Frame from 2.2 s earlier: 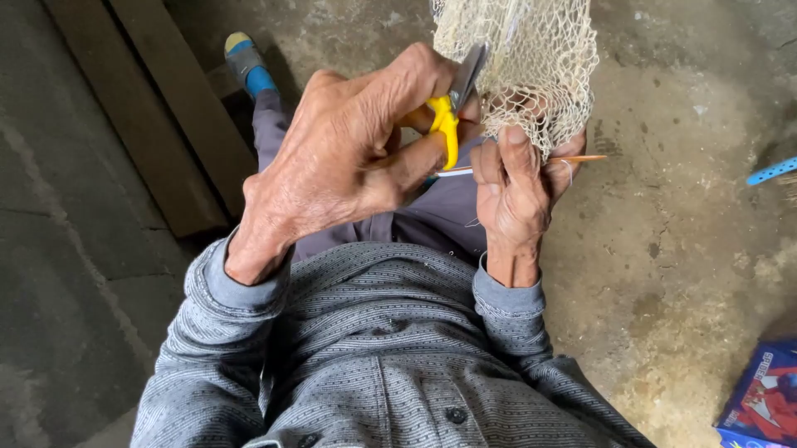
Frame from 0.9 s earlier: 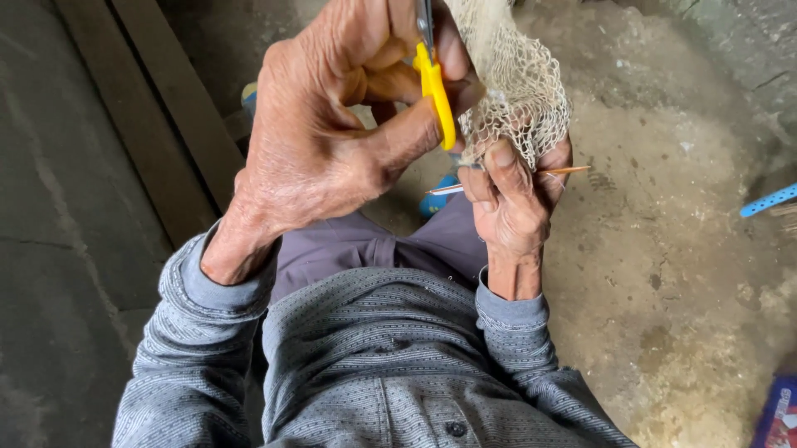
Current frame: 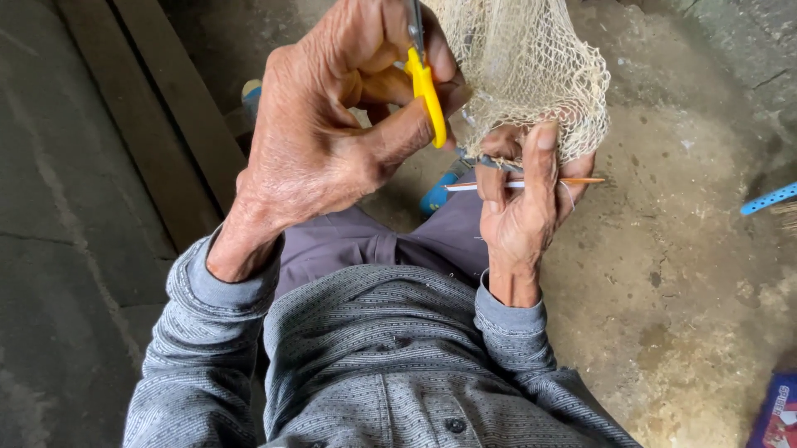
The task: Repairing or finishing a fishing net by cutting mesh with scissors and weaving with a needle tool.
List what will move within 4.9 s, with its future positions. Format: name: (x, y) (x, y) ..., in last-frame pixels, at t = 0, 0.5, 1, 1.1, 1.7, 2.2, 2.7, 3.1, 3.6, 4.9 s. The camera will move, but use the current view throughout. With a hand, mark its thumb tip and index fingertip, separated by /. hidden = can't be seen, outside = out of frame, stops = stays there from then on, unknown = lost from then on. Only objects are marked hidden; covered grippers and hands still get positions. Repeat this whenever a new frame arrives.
yellow-handled scissors: (422, 77) (438, 78) (435, 73) (435, 72) (426, 74) (405, 146) (404, 162) (391, 150) (372, 145) (383, 153)
cream fishing net: (526, 75) (533, 87) (516, 93) (515, 92) (506, 89) (494, 86) (487, 94) (482, 99) (474, 98) (495, 105)
wooden netting needle with white thread: (521, 184) (526, 190) (519, 191) (518, 194) (505, 198) (498, 199) (498, 200) (497, 199) (494, 202) (499, 205)
left hand: (432, 101)/(410, 81) (443, 104)/(409, 86) (436, 104)/(418, 85) (435, 91)/(433, 83) (429, 103)/(411, 81) (438, 172)/(414, 151) (432, 189)/(411, 170) (427, 178)/(405, 159) (405, 166)/(378, 151) (405, 171)/(374, 149)
right hand: (546, 136)/(560, 117) (499, 170)/(568, 122) (492, 164)/(534, 155) (501, 173)/(538, 149) (501, 170)/(510, 165) (502, 165)/(490, 158) (501, 168)/(494, 164) (504, 166)/(504, 168) (475, 160)/(494, 125) (466, 187)/(532, 147)

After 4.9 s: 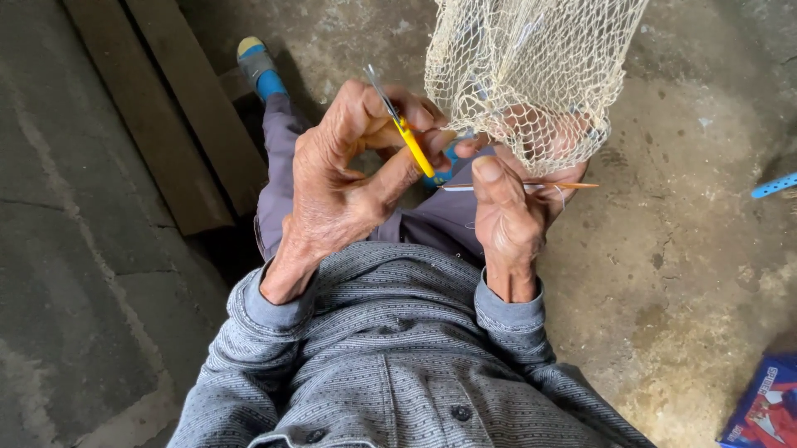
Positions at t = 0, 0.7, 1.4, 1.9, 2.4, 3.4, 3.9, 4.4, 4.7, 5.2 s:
yellow-handled scissors: (401, 124) (401, 125) (409, 128) (384, 111) (418, 202) (441, 189) (447, 183) (443, 182) stops
cream fishing net: (529, 72) (522, 73) (524, 76) (514, 73) (535, 73) (536, 80) stops
left hand: (424, 146)/(392, 120) (428, 148)/(398, 126) (437, 154)/(409, 140) (416, 137)/(375, 120) (405, 213)/(444, 169) (423, 205)/(471, 171) (428, 199)/(478, 156) (430, 195)/(465, 161) (425, 195)/(471, 159) (424, 190)/(469, 166)
right hand: (484, 164)/(563, 122) (495, 149)/(538, 129) (496, 151)/(543, 125) (493, 155)/(525, 138) (504, 147)/(533, 139) (506, 146)/(521, 147) (508, 146)/(529, 142) (507, 149)/(541, 138) (508, 147)/(541, 137) (510, 143)/(540, 142)

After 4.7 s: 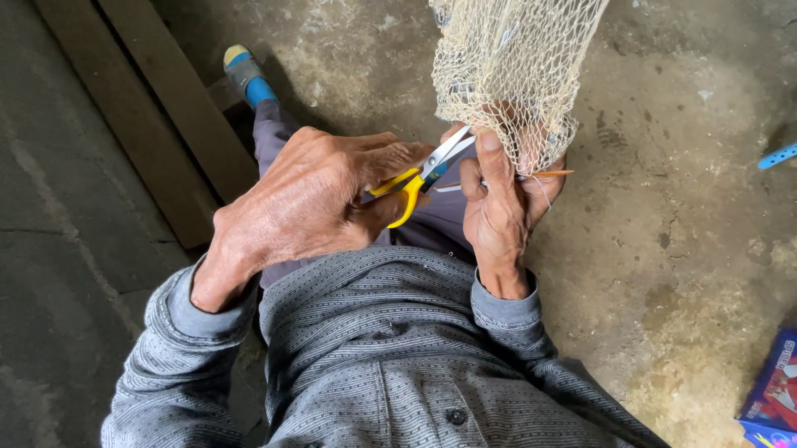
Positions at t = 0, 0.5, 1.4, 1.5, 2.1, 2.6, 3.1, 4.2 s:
yellow-handled scissors: (418, 179) (420, 173) (426, 166) (427, 166) (431, 163) (425, 162) (431, 158) (418, 158)
cream fishing net: (513, 70) (510, 71) (520, 75) (520, 75) (522, 77) (520, 77) (527, 78) (540, 69)
left hand: (401, 193)/(445, 153) (400, 188)/(443, 160) (403, 180)/(450, 149) (406, 180)/(452, 149) (409, 175)/(465, 138) (409, 172)/(452, 144) (408, 174)/(467, 138) (403, 174)/(446, 139)
right hand: (485, 137)/(518, 124) (487, 133)/(517, 130) (494, 140)/(535, 127) (494, 138)/(533, 127) (494, 142)/(531, 138) (495, 139)/(534, 131) (500, 141)/(535, 137) (513, 133)/(532, 141)

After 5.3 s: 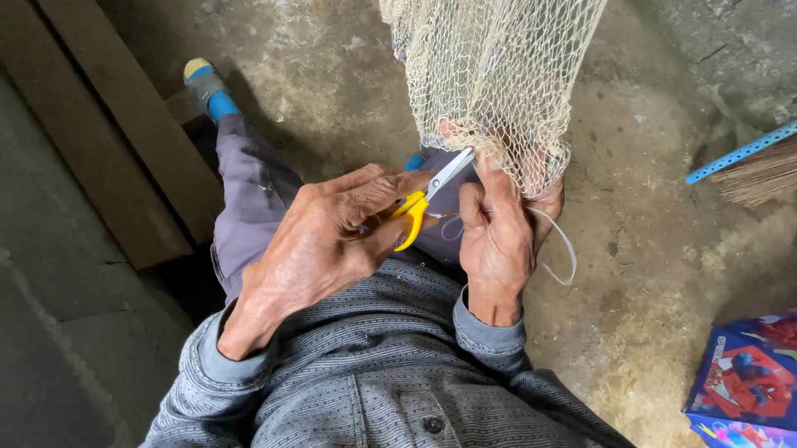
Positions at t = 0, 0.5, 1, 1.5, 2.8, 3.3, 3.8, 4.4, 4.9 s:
yellow-handled scissors: (425, 198) (426, 198) (426, 198) (424, 196) (417, 222) (423, 226) (403, 209) (409, 178) (436, 169)
cream fishing net: (496, 77) (495, 85) (494, 88) (495, 92) (509, 87) (513, 87) (518, 78) (495, 54) (481, 54)
wooden netting needle with white thread: (451, 217) (443, 237) (440, 235) (436, 233) (436, 235) (438, 237) (421, 212) (446, 171) (463, 141)
left hand: (410, 218)/(437, 173) (412, 215)/(438, 175) (420, 214)/(451, 175) (413, 209)/(447, 169) (414, 231)/(418, 220) (419, 233)/(424, 221) (398, 218)/(406, 208) (431, 199)/(430, 166) (441, 184)/(448, 157)
right hand: (488, 164)/(515, 154) (479, 174)/(520, 153) (479, 173)/(522, 154) (479, 169)/(517, 157) (506, 163)/(534, 153) (513, 155)/(540, 156) (524, 150)/(548, 154) (471, 152)/(505, 109) (473, 149)/(505, 105)

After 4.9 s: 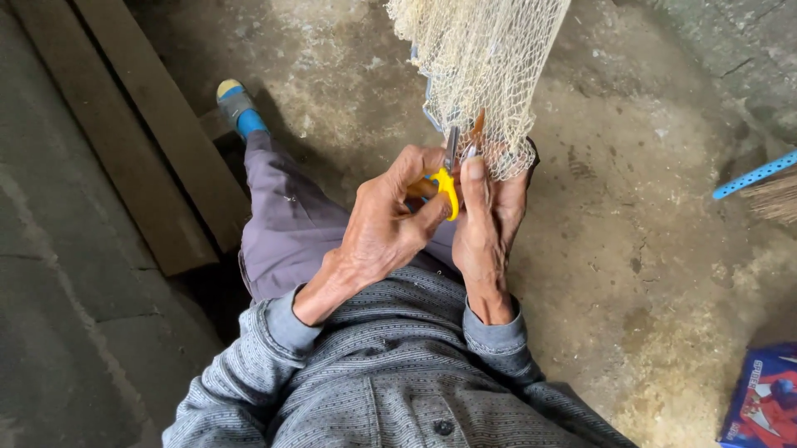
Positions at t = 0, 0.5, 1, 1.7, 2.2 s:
cream fishing net: (488, 70) (500, 74) (508, 79) (512, 89) (514, 90)
wooden netting needle with white thread: (472, 152) (476, 153) (490, 148) (497, 143) (488, 146)
left hand: (451, 193)/(457, 166) (436, 192)/(457, 155) (434, 185)/(449, 158) (413, 198)/(427, 160) (444, 201)/(445, 162)
right hand: (481, 159)/(512, 117) (476, 150)/(515, 130) (487, 155)/(538, 130) (484, 151)/(503, 156) (472, 153)/(500, 154)

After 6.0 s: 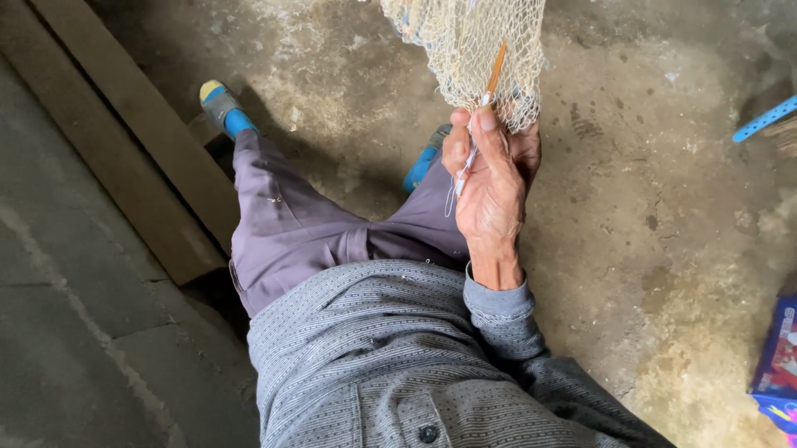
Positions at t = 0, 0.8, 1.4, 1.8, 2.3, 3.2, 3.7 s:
cream fishing net: (483, 52) (464, 58) (466, 43) (455, 49) (430, 58) (414, 64) (386, 67)
wooden netting needle with white thread: (481, 118) (461, 121) (362, 202) (332, 113) (260, 97) (236, 123) (233, 133)
right hand: (477, 115)/(489, 117) (458, 118)/(472, 114) (468, 119)/(485, 102) (480, 163)/(477, 164) (527, 144)/(510, 109) (480, 117)/(485, 94) (419, 156)/(448, 74)

